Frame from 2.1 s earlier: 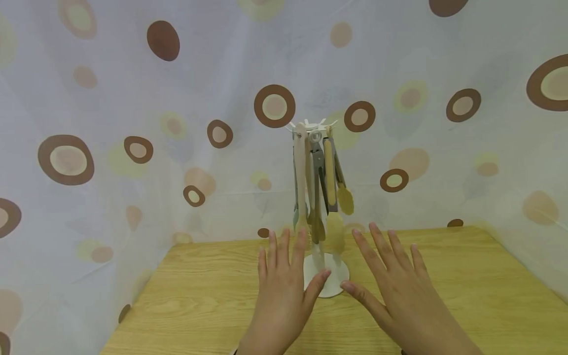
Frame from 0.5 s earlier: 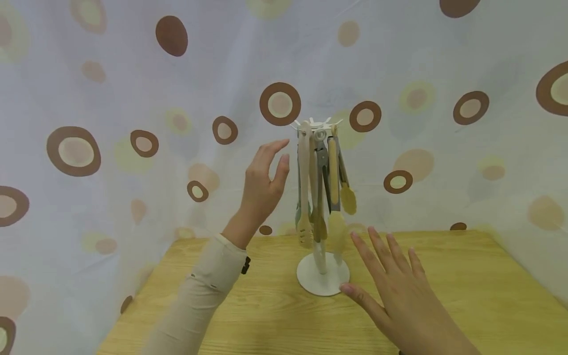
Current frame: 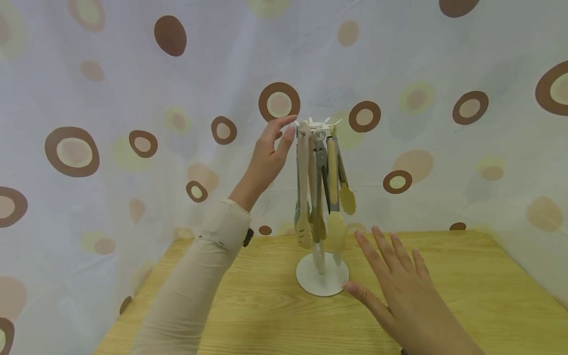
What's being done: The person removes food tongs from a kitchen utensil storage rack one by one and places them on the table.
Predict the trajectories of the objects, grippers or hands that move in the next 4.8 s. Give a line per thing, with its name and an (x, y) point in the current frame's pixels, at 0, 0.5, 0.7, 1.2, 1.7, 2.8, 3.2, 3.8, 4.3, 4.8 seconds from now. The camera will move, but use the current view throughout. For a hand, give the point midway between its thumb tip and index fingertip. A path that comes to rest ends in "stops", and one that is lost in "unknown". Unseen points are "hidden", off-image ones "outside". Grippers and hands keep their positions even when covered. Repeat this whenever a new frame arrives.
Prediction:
steel tongs with yellow tips: (335, 187) (335, 187) (335, 187) (335, 187) (335, 187) (334, 187) (335, 188) (339, 186) (341, 188) (357, 196)
left hand: (302, 126) (312, 123) (313, 123) (314, 126) stops

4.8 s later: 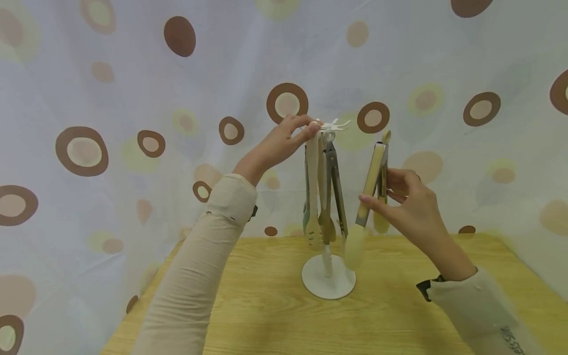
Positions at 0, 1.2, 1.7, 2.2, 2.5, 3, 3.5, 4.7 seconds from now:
steel tongs with yellow tips: (367, 197) (416, 235) (427, 249) (435, 260) (439, 265) (440, 271) (444, 281) (443, 295)
right hand: (376, 186) (427, 223) (438, 234) (445, 242) (447, 244) (449, 254) (453, 263) (449, 275)

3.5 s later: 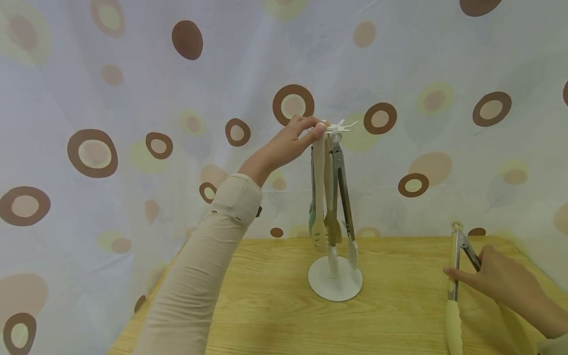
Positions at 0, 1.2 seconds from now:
steel tongs with yellow tips: (453, 284) (453, 299)
right hand: (463, 266) (459, 279)

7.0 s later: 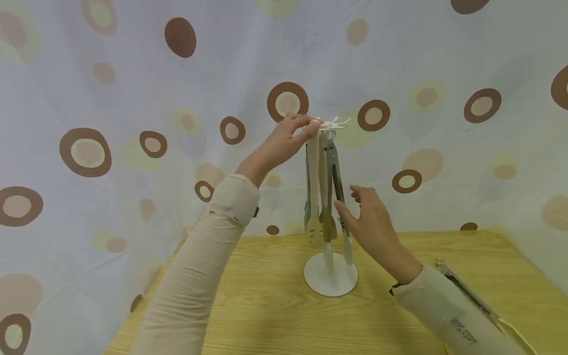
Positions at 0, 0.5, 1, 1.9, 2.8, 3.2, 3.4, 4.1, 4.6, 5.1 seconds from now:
steel tongs with white tips: (336, 197) (337, 196) (336, 197) (337, 196) (339, 199) (342, 202) (345, 205) (362, 214) (369, 227) (378, 245)
right hand: (347, 195) (337, 191) (337, 195) (337, 194) (340, 197) (344, 200) (347, 200) (362, 199) (367, 208) (374, 220)

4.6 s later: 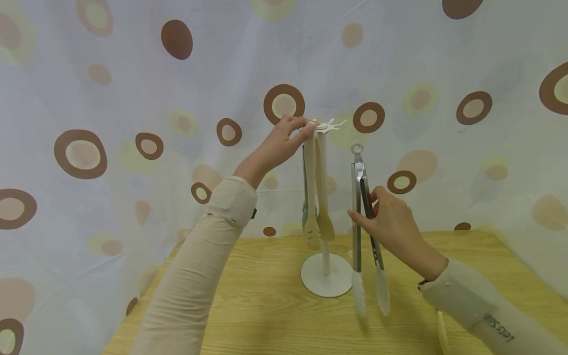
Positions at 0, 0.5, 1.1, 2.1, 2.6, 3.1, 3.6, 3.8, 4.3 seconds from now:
steel tongs with white tips: (365, 227) (374, 245) (386, 267) (394, 280) (394, 282) (393, 284) (392, 287) stops
right hand: (363, 208) (369, 220) (379, 235) (384, 251) (385, 256) (383, 257) (380, 259) stops

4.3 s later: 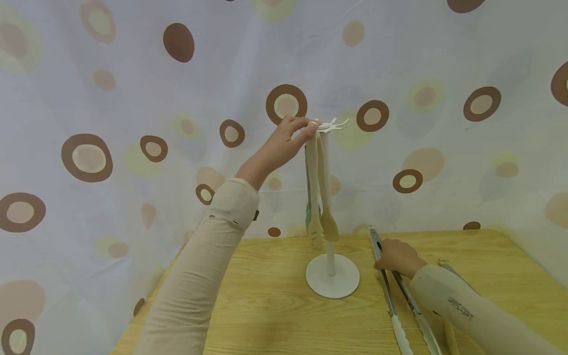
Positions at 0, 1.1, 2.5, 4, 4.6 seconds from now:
left hand: (323, 129) (322, 129) (322, 129) (307, 125) (299, 147)
right hand: (383, 259) (381, 266) (377, 232) (350, 135) (342, 125)

